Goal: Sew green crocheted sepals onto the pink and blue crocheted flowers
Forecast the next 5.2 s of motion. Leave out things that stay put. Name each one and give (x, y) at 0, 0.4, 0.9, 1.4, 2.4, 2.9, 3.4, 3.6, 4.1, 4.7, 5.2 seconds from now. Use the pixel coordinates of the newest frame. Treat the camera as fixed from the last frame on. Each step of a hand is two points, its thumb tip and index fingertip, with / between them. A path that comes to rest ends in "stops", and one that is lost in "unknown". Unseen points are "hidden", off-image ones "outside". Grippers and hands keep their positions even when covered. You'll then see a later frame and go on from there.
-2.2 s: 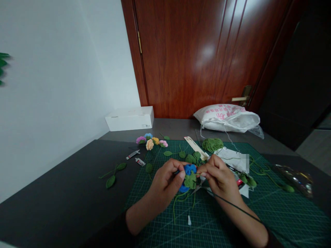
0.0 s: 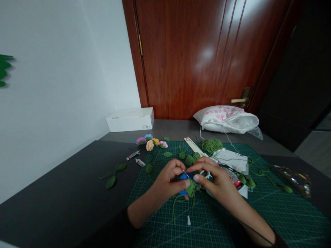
blue crocheted flower with green sepal and stem: (188, 185) (195, 194) (197, 201) (196, 203) (182, 174) (180, 170) (180, 170) (179, 170) (181, 169) (185, 178) (189, 194)
metal sewing needle with green yarn: (186, 174) (197, 171) (205, 161) (207, 156) (192, 169) (190, 170) (189, 170) (189, 170) (189, 171) (192, 175) (195, 183)
left hand: (194, 183)/(186, 175) (201, 194)/(192, 184) (202, 199)/(195, 187) (200, 201)/(195, 188) (183, 171)/(184, 166) (182, 168)/(182, 163) (182, 167)/(181, 163) (182, 168)/(181, 163) (185, 173)/(184, 164) (187, 181)/(183, 170) (191, 195)/(190, 181)
right hand: (193, 174)/(190, 174) (195, 167)/(197, 180) (200, 164)/(199, 177) (204, 162)/(204, 176) (201, 171)/(193, 170) (200, 174)/(192, 171) (199, 175)/(192, 172) (199, 174)/(192, 171) (198, 175)/(191, 173) (203, 171)/(195, 173) (203, 173)/(195, 181)

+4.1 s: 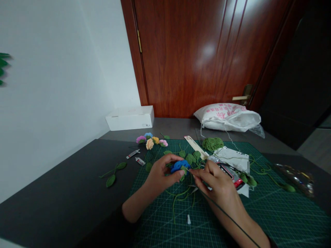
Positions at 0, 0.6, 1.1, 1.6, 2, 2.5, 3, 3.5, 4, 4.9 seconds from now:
blue crocheted flower with green sepal and stem: (180, 168) (185, 178) (189, 194) (189, 192) (189, 194) (189, 194) (189, 195) (183, 173) (184, 177) (185, 178)
metal sewing needle with green yarn: (188, 170) (192, 174) (195, 183) (195, 181) (194, 183) (194, 182) (194, 182) (192, 174) stops
left hand: (184, 172)/(183, 163) (186, 180)/(183, 169) (190, 195)/(189, 181) (189, 193)/(188, 180) (188, 193)/(189, 183) (189, 191)/(189, 184) (188, 192)/(189, 182) (189, 177)/(183, 172) (184, 171)/(182, 177) (189, 172)/(185, 176)
right hand: (198, 175)/(190, 173) (203, 171)/(195, 172) (203, 172)/(194, 180) (199, 172)/(194, 181) (199, 173)/(194, 181) (196, 173)/(194, 182) (196, 174)/(194, 182) (198, 169)/(195, 175) (201, 169)/(195, 173) (191, 173)/(188, 167)

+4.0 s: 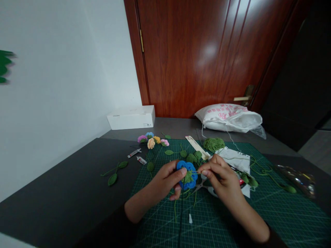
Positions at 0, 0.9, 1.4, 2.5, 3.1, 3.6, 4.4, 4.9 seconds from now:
blue crocheted flower with green sepal and stem: (187, 176) (187, 177) (191, 185) (191, 190) (181, 176) (179, 169) stops
metal sewing needle with green yarn: (194, 172) (193, 171) (194, 174) (219, 154) (195, 166) (189, 167) (190, 170) (190, 170)
left hand: (187, 170)/(184, 176) (191, 171)/(188, 175) (195, 178)/(194, 179) (196, 184)/(189, 189) (185, 165)/(186, 165) (182, 165)/(185, 163) (182, 164)/(185, 160) (182, 165)/(186, 160)
right hand: (204, 169)/(198, 173) (194, 172)/(190, 166) (193, 173)/(196, 178) (210, 163)/(212, 169) (198, 169)/(195, 169) (199, 172)/(192, 173) (199, 176)/(191, 176) (199, 176)/(191, 176)

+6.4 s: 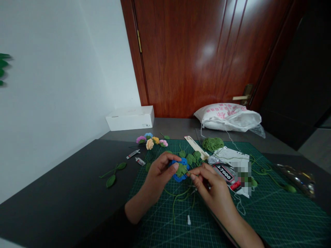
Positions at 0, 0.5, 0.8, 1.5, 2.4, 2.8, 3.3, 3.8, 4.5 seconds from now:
blue crocheted flower with green sepal and stem: (180, 170) (181, 171) (180, 172) (181, 176) (181, 179) (182, 178) (184, 180) (189, 190) (187, 190)
metal sewing needle with green yarn: (187, 173) (187, 173) (186, 171) (187, 173) (187, 175) (184, 173) (188, 169) (197, 175) (196, 174)
left hand: (178, 165)/(180, 163) (179, 164)/(177, 166) (178, 163)/(176, 166) (179, 164)/(176, 168) (180, 166)/(178, 169) (181, 168)/(179, 170) (189, 177)/(185, 170) (194, 184)/(188, 177) (194, 183)/(189, 177)
right hand: (193, 174)/(188, 178) (193, 177)/(189, 181) (194, 175)/(189, 180) (195, 173)/(190, 179) (194, 173)/(190, 181) (190, 174)/(192, 181) (190, 173)/(187, 169) (198, 163)/(196, 176) (195, 169)/(192, 178)

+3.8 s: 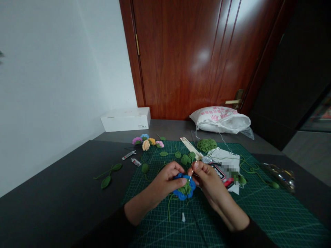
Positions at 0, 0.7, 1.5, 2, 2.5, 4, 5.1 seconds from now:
blue crocheted flower with green sepal and stem: (184, 187) (182, 187) (178, 178) (173, 168) (171, 166) (174, 165) (175, 181)
metal sewing needle with green yarn: (192, 174) (191, 172) (198, 157) (187, 167) (183, 167) (184, 171) (186, 176)
left hand: (189, 182)/(183, 175) (189, 181)/(184, 176) (181, 172)/(181, 169) (175, 166)/(176, 164) (173, 167)/(173, 160) (175, 171)/(176, 164) (175, 183)/(179, 173)
right hand: (192, 162)/(191, 175) (190, 167)/(187, 176) (193, 162)/(190, 165) (192, 166)/(188, 168) (190, 172)/(186, 174) (192, 175)/(185, 176) (192, 171)/(186, 177)

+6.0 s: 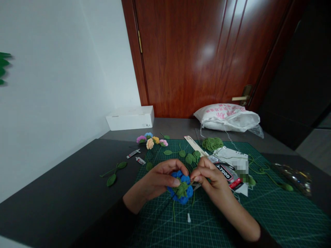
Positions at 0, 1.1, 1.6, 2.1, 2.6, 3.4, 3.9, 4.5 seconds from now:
blue crocheted flower with green sepal and stem: (181, 188) (180, 186) (184, 183) (189, 189) (193, 195) (188, 185) (190, 188) (180, 168)
metal sewing needle with green yarn: (191, 180) (190, 180) (190, 173) (191, 174) (204, 170) (193, 174) (210, 164) (187, 171)
left hand: (181, 187)/(187, 177) (178, 183)/(183, 174) (186, 180)/(187, 171) (193, 182)/(192, 178) (197, 191)/(194, 184) (193, 177)/(190, 174) (194, 182)/(194, 179) (181, 164)/(182, 162)
right hand: (193, 174)/(190, 183) (192, 177)/(189, 185) (192, 173)/(188, 169) (192, 176)/(192, 182) (202, 164)/(200, 173) (193, 176)/(194, 181) (205, 161)/(205, 171) (192, 177)/(193, 183)

